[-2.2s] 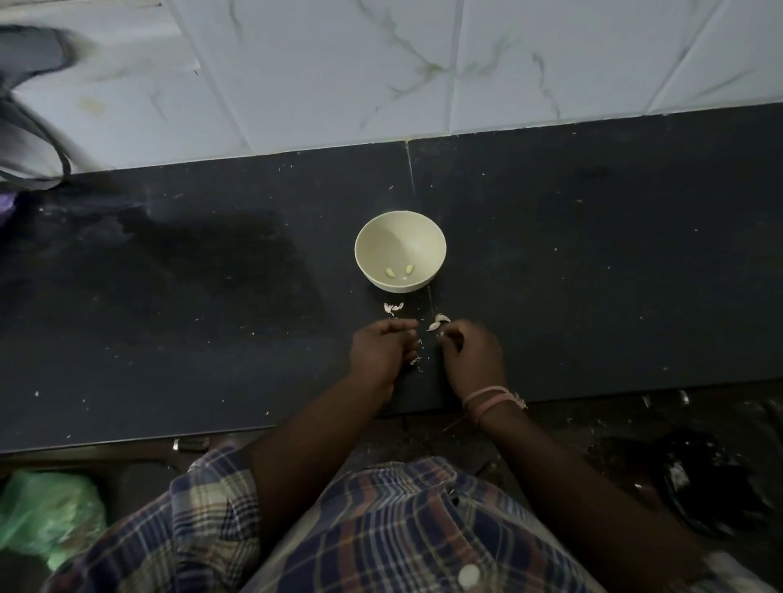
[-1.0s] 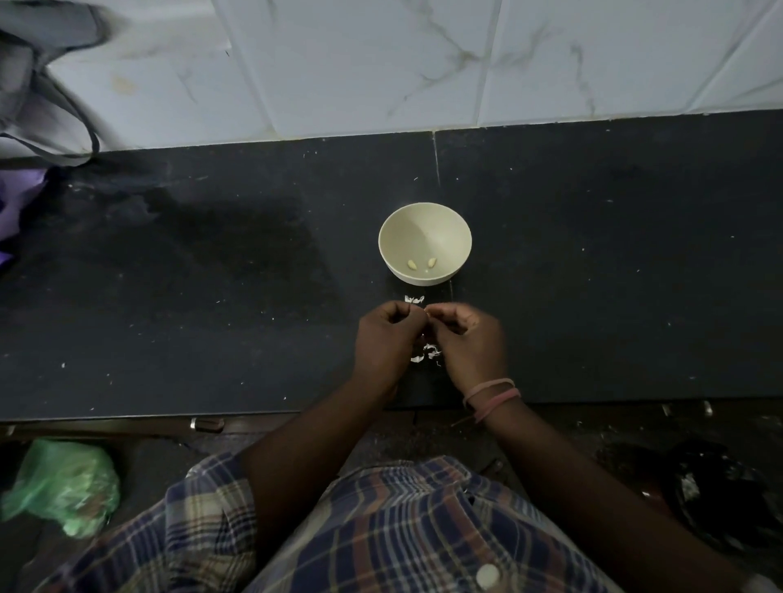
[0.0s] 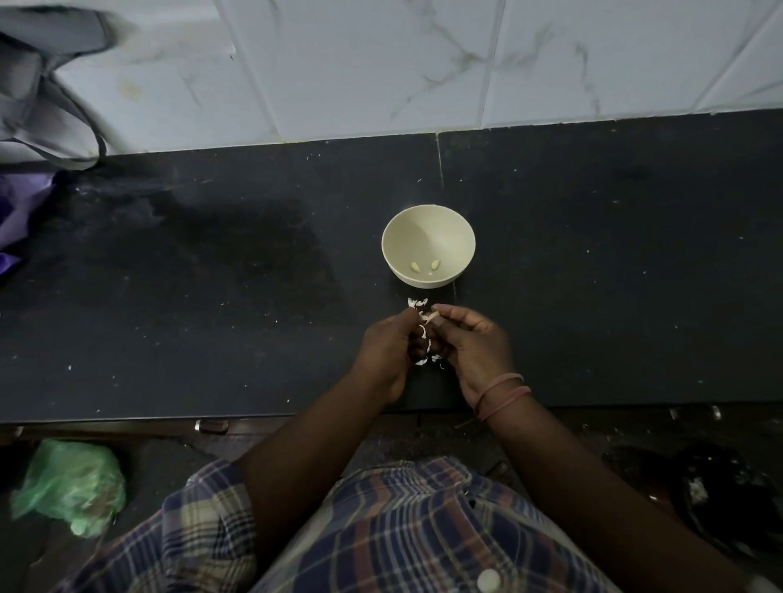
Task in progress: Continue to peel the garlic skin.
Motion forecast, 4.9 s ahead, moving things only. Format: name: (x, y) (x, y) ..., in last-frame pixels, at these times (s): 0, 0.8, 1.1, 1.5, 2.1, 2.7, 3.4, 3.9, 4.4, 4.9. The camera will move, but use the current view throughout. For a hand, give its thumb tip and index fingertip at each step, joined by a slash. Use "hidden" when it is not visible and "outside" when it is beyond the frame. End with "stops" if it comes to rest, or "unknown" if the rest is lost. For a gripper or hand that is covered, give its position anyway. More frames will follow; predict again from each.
small garlic clove: (431, 315) (440, 315) (437, 314) (433, 318) (432, 310) (445, 306) (435, 317) (432, 317) (432, 313) (437, 312)
left hand: (420, 317)/(429, 324) (424, 321)/(428, 319) (427, 321)/(433, 322) (421, 323)/(432, 326) (429, 314)/(436, 323) (417, 318)/(424, 320) (418, 321)/(419, 311) (426, 321)/(429, 326) (426, 317)/(432, 322) (428, 313)/(435, 318)

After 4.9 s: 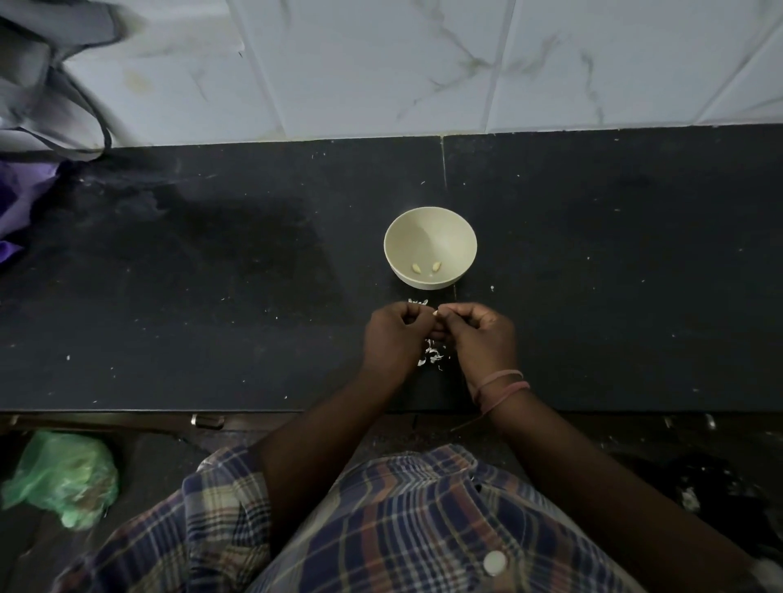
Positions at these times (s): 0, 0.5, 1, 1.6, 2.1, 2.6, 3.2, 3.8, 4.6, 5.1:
small garlic clove: (437, 313) (425, 303) (432, 308) (429, 307) (423, 309) (423, 305) (429, 305) (427, 305) (417, 310) (416, 305)
left hand: (428, 314)/(435, 319) (421, 302)/(432, 314) (421, 313)/(433, 318) (410, 325)/(417, 320) (421, 317)/(425, 309) (424, 313)/(426, 305) (424, 311)/(430, 306) (425, 313)/(432, 303) (416, 320)/(411, 304) (416, 316)/(410, 301)
right hand: (441, 314)/(439, 310) (437, 305)/(428, 297) (437, 313)/(426, 304) (431, 314)/(430, 305) (434, 312)/(424, 308) (429, 307)/(429, 309) (431, 308)/(434, 311) (436, 303)/(438, 305) (437, 306)/(428, 299) (426, 307)/(438, 291)

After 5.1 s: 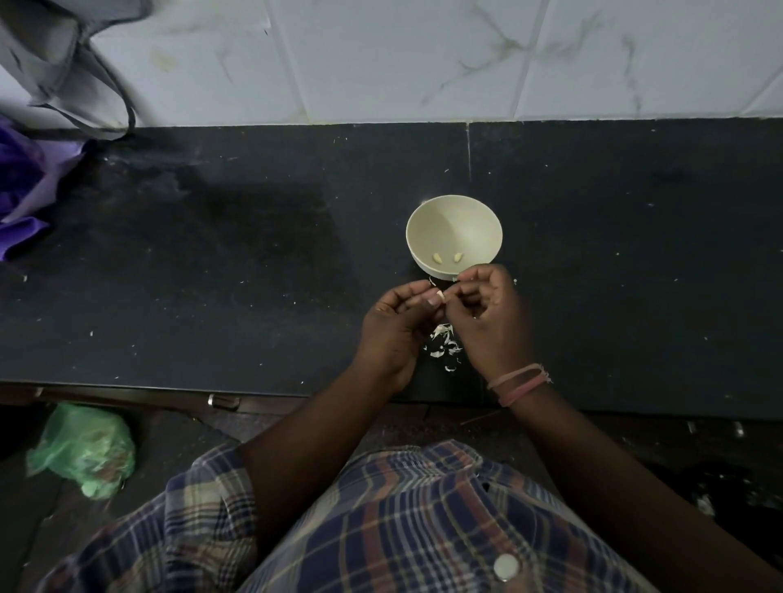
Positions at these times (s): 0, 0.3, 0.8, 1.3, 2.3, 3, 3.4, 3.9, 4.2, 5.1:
left hand: (439, 306)/(432, 291) (438, 302)/(431, 288) (441, 299)/(434, 281) (441, 299)/(435, 276) (437, 305)/(433, 282) (428, 300)/(429, 277) (427, 302)/(422, 279) (425, 303)/(418, 283) (429, 304)/(423, 282) (436, 309)/(433, 285)
right hand: (450, 297)/(463, 281) (444, 295)/(463, 287) (446, 293)/(466, 291) (455, 293)/(464, 285) (448, 295)/(447, 297) (452, 304)/(453, 307) (444, 294)/(452, 303) (446, 293)/(439, 293) (438, 295)/(434, 297) (438, 302)/(436, 309)

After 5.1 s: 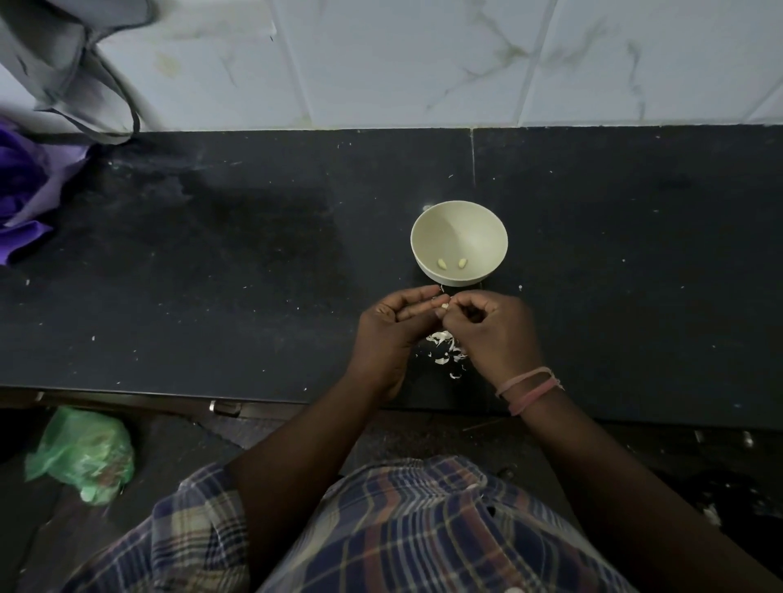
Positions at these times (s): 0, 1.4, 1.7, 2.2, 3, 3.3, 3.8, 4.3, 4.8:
small garlic clove: (445, 306) (432, 307) (432, 302) (437, 300) (441, 304) (445, 306) (445, 304) (440, 288) (436, 266)
left hand: (441, 316)/(438, 292) (430, 311)/(430, 292) (427, 307)/(427, 287) (435, 307)/(431, 287) (438, 312)/(435, 293) (440, 309)/(440, 288) (437, 306)/(437, 287) (437, 292)/(430, 275) (440, 272)/(427, 260)
right hand: (444, 309)/(442, 316) (469, 294)/(478, 321) (459, 310)/(453, 303) (445, 303)/(447, 302) (446, 310)/(450, 314) (447, 307)/(451, 314) (473, 304)/(462, 314) (478, 315)/(463, 330) (475, 307)/(470, 327)

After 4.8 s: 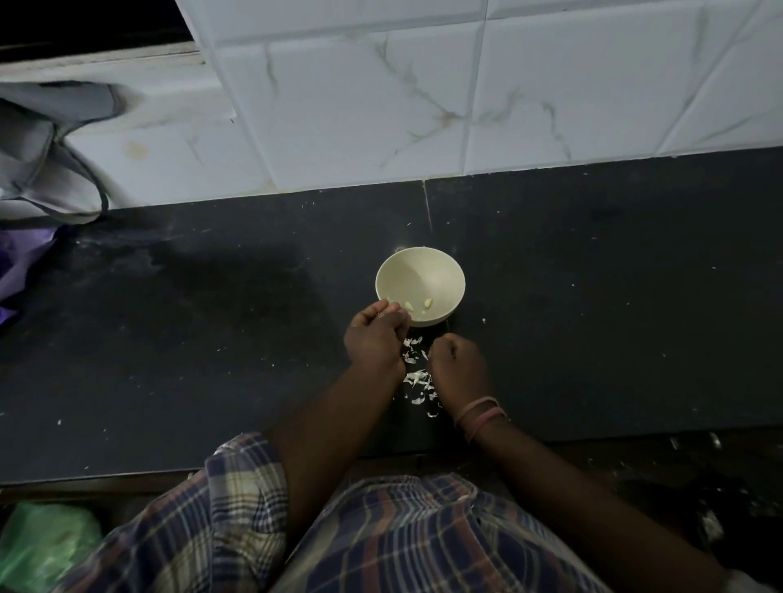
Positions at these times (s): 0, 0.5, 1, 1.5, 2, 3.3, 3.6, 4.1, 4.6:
small garlic clove: (401, 309) (426, 286) stops
small garlic clove: hidden (454, 361) (454, 361) (450, 362) (433, 357) (434, 349) (436, 347) (437, 344) (434, 339)
left hand: (404, 315)/(391, 305) (405, 335)/(418, 334) (391, 345)/(405, 339) (409, 366)/(415, 356) (427, 365)/(432, 356) (429, 350)/(433, 345) (430, 349)/(434, 346) (431, 352)/(439, 349) (434, 350)/(439, 336)
right hand: (440, 344)/(438, 365) (407, 369)/(392, 347) (447, 364)/(440, 356) (457, 365)/(451, 364) (439, 360)/(435, 344) (438, 346)/(431, 324) (442, 345)/(435, 331) (447, 347)/(442, 342) (448, 340)/(442, 332)

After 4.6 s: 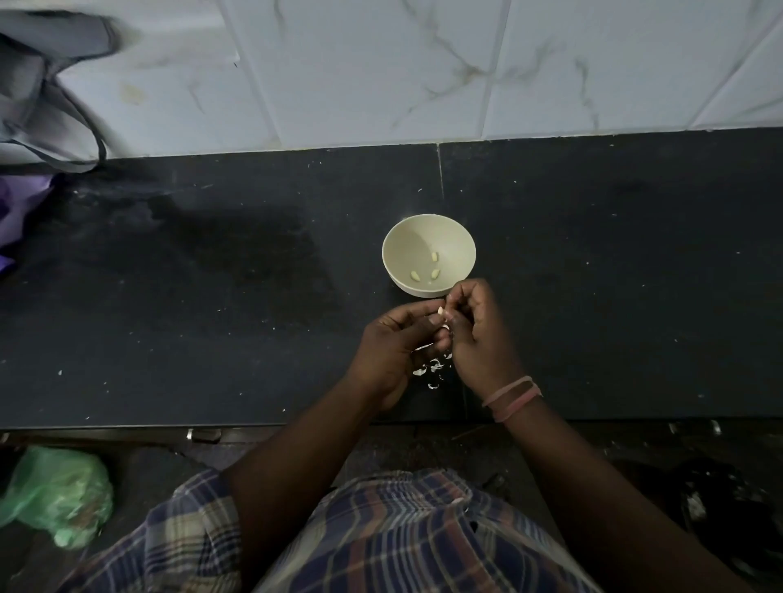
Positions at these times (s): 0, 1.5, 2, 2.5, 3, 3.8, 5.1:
left hand: (440, 321)/(446, 308) (426, 319)/(437, 311) (437, 318)/(443, 311) (433, 317)/(438, 308) (430, 321)/(439, 306) (423, 322)/(431, 316) (432, 328)/(437, 319)
right hand: (455, 313)/(449, 304) (440, 318)/(438, 305) (450, 314)/(458, 312) (458, 313)/(453, 313) (455, 318)/(448, 317) (467, 316)/(448, 305) (444, 320)/(447, 317)

